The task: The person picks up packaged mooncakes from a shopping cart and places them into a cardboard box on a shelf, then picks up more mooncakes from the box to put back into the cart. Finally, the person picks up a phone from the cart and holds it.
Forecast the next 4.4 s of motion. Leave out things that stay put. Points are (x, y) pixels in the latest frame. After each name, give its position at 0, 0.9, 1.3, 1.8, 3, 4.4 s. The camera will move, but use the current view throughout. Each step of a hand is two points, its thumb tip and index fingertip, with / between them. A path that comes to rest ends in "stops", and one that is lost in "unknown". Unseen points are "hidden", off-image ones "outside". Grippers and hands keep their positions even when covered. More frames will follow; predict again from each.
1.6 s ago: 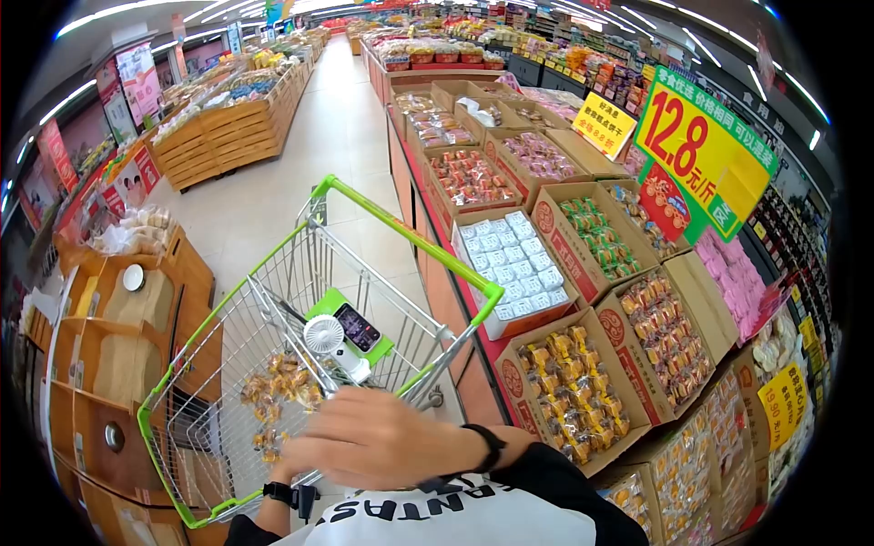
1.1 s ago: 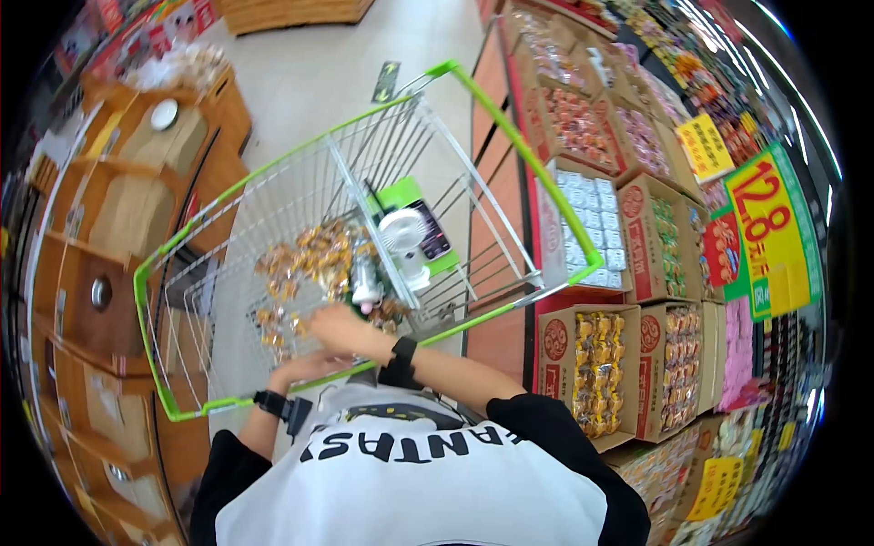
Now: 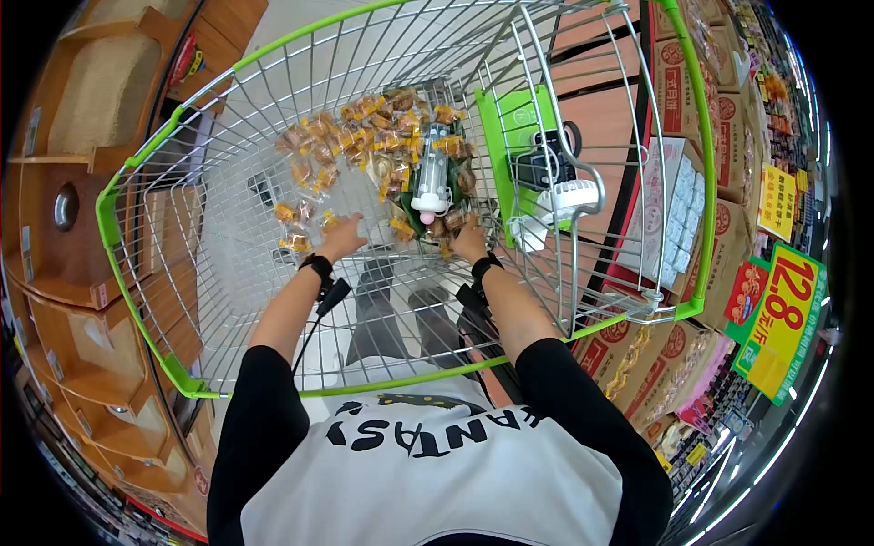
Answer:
mooncake in clear and yellow wrapper: hidden hidden (424, 237) (410, 215) (534, 375) (669, 424)
mooncake in clear and yellow wrapper: hidden (442, 228) (443, 234) (424, 223) (559, 356) (676, 430)
left hand: (362, 238)/(359, 215) (433, 236)/(432, 233) (424, 235)/(426, 239) (411, 218)/(410, 216) (521, 404)/(562, 359) (656, 433)/(682, 413)
right hand: (447, 241)/(471, 215) (442, 230)/(444, 225) (441, 235)/(446, 232) (401, 241)/(418, 232) (566, 369)/(543, 355) (668, 444)/(695, 408)

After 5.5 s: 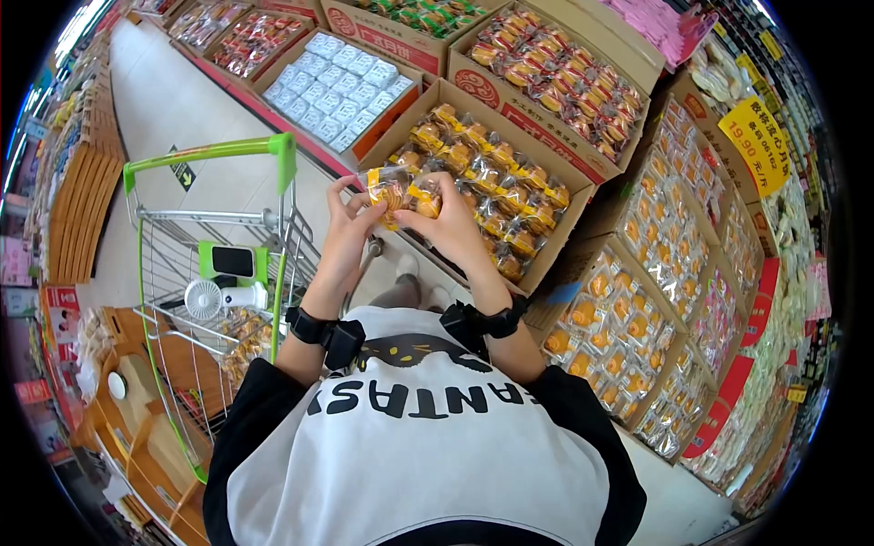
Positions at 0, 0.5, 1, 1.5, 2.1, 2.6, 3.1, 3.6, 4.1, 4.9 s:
mooncake in clear and yellow wrapper: (386, 187) (412, 171) (433, 176) stops
mooncake in clear and yellow wrapper: (422, 199) (448, 179) (481, 172) (475, 194) (467, 190) (466, 194) stops
left hand: (382, 200)/(360, 177) (390, 180)/(413, 136) (420, 180)/(441, 157) (429, 183)/(446, 162) (432, 193)/(449, 172) (432, 203)/(447, 184) (429, 202)/(443, 185) (396, 194)/(406, 180) (325, 257)/(327, 241) (175, 396)/(165, 385)
right hand: (398, 210)/(423, 180) (432, 190)/(448, 162) (468, 176)/(487, 156) (470, 212)/(481, 185) (469, 202)/(475, 180) (467, 204)/(469, 199) (468, 203)/(470, 196) (499, 188)/(503, 175) (387, 245)/(380, 230) (251, 389)/(244, 384)

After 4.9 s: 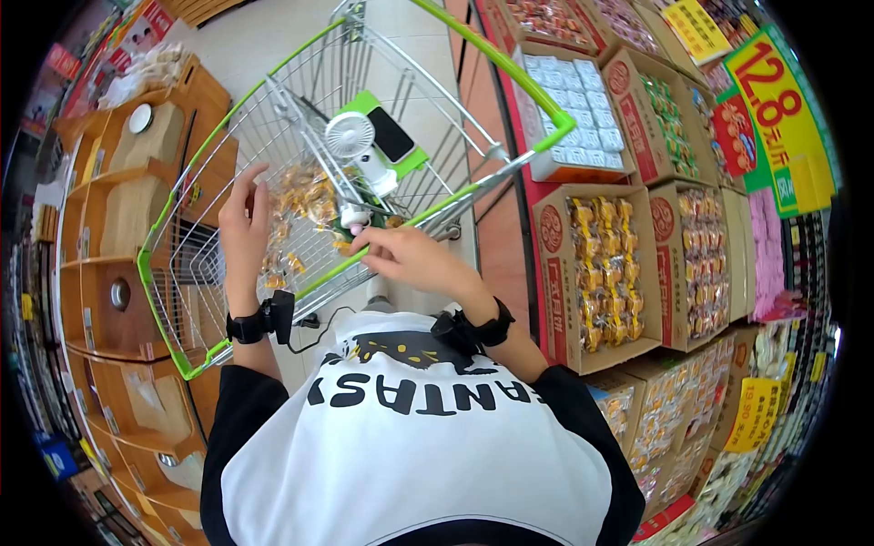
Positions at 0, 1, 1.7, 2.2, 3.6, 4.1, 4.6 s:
mooncake in clear and yellow wrapper: hidden (284, 298) (287, 295) (301, 294) (297, 288) (277, 238) (275, 212)
left hand: (264, 185)/(266, 164) (270, 274)/(261, 264) (304, 299)/(291, 284) (306, 291)/(302, 286) (304, 286)/(300, 286) (284, 239)/(280, 235) (277, 213)/(272, 205)
right hand: (368, 260)/(361, 248) (283, 238)/(285, 234) (316, 260)/(318, 260) (309, 251)/(311, 250) (307, 240)/(310, 240) (306, 232)/(310, 229) (290, 212)/(290, 216)

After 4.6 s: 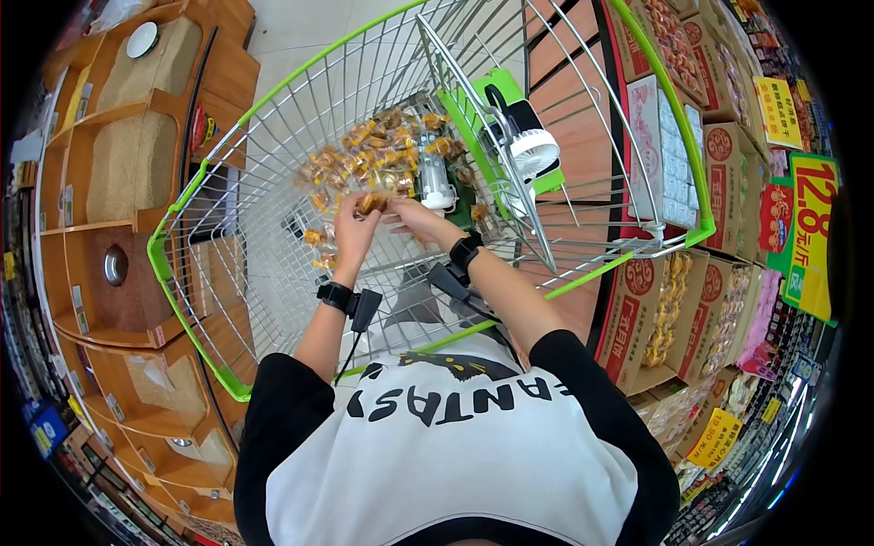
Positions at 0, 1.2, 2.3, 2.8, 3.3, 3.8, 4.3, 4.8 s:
mooncake in clear and yellow wrapper: (370, 205) (414, 197) (452, 300) (626, 352) (684, 392) (688, 390) (667, 372) (653, 369)
mooncake in clear and yellow wrapper: hidden (371, 198) (383, 216) (566, 311) (650, 344) (664, 351) (671, 355) (652, 342)
left hand: (374, 206)/(363, 192) (377, 217)/(384, 204) (385, 234)/(360, 194) (563, 306)/(558, 268) (655, 341)/(661, 320) (661, 360)/(672, 340) (666, 355)/(680, 350) (646, 343)/(656, 347)
right hand: (386, 203)/(378, 202) (398, 203)/(411, 195) (451, 298)/(441, 247) (603, 342)/(607, 292) (670, 378)/(676, 342) (676, 384)/(682, 348) (654, 371)/(672, 369) (644, 370)/(652, 365)

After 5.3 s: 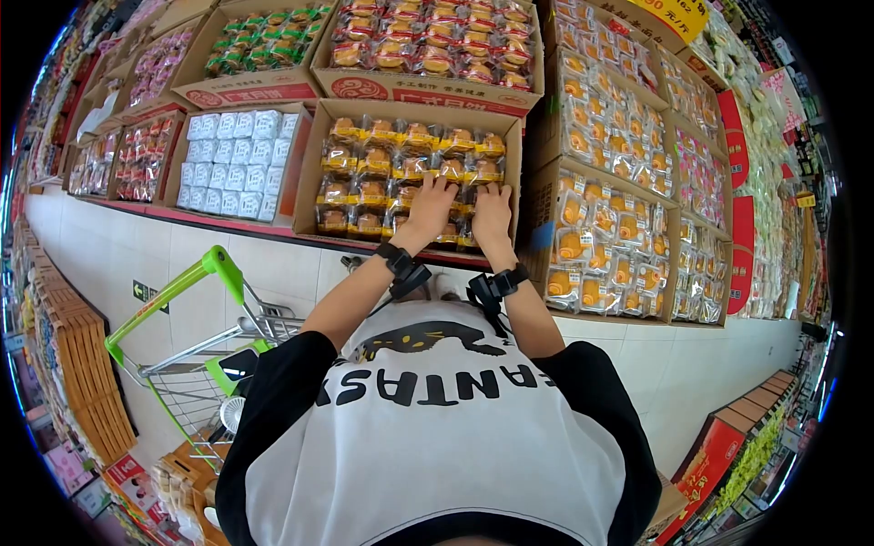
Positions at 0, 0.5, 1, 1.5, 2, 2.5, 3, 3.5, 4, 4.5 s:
left hand: (441, 207)/(453, 184) (440, 207)/(456, 188) (438, 230)/(453, 210) (444, 229)/(453, 206) (450, 228)/(454, 204) (425, 223)/(439, 208) (356, 313)/(362, 300) (323, 400)/(320, 388) (289, 498)/(280, 490) (305, 502)/(298, 497)
right hand: (483, 205)/(482, 192) (485, 208)/(485, 194) (478, 222)/(479, 197) (478, 228)/(479, 203) (477, 230)/(479, 206) (473, 233)/(478, 202) (432, 266)/(421, 252) (373, 325)/(355, 318) (321, 469)/(315, 466) (303, 484)/(295, 480)

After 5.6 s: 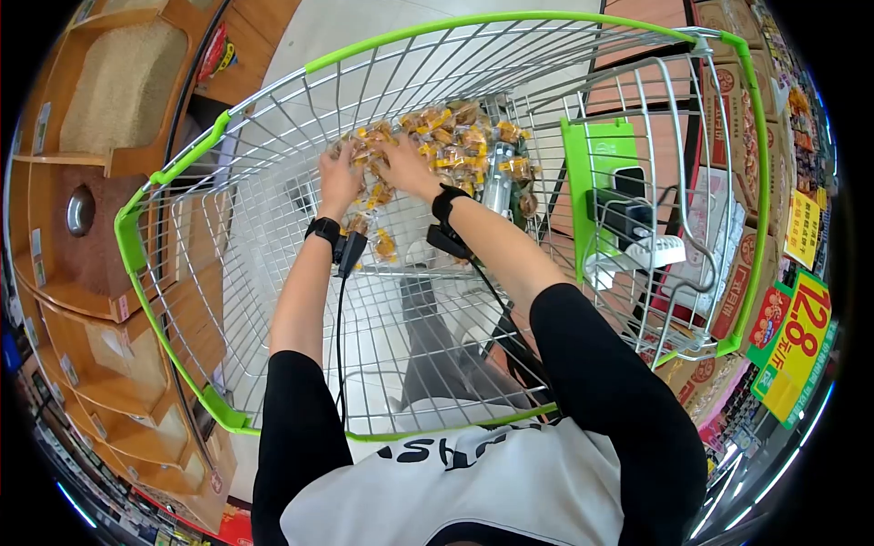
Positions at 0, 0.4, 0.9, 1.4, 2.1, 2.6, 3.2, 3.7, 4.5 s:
mooncake in clear and yellow wrapper: (337, 150) (346, 147) (377, 230) (458, 309) (668, 446) (688, 463) (681, 443) (680, 417) (683, 361)
mooncake in clear and yellow wrapper: (374, 147) (365, 151) (404, 236) (504, 394) (679, 460) (678, 468) (664, 474) (661, 452) (653, 374)
left hand: (360, 162)/(352, 138) (358, 145)/(347, 133) (396, 233)/(392, 218) (471, 329)/(470, 309) (659, 460)/(670, 442) (686, 467)/(699, 449) (690, 443)/(691, 433) (682, 420)/(691, 406) (684, 360)/(696, 353)
right hand: (383, 166)/(378, 144) (362, 159)/(365, 145) (407, 245)/(417, 234) (504, 417)/(502, 403) (661, 475)/(692, 447) (666, 479)/(691, 456) (654, 481)/(677, 463) (655, 453)/(672, 444) (658, 373)/(660, 368)

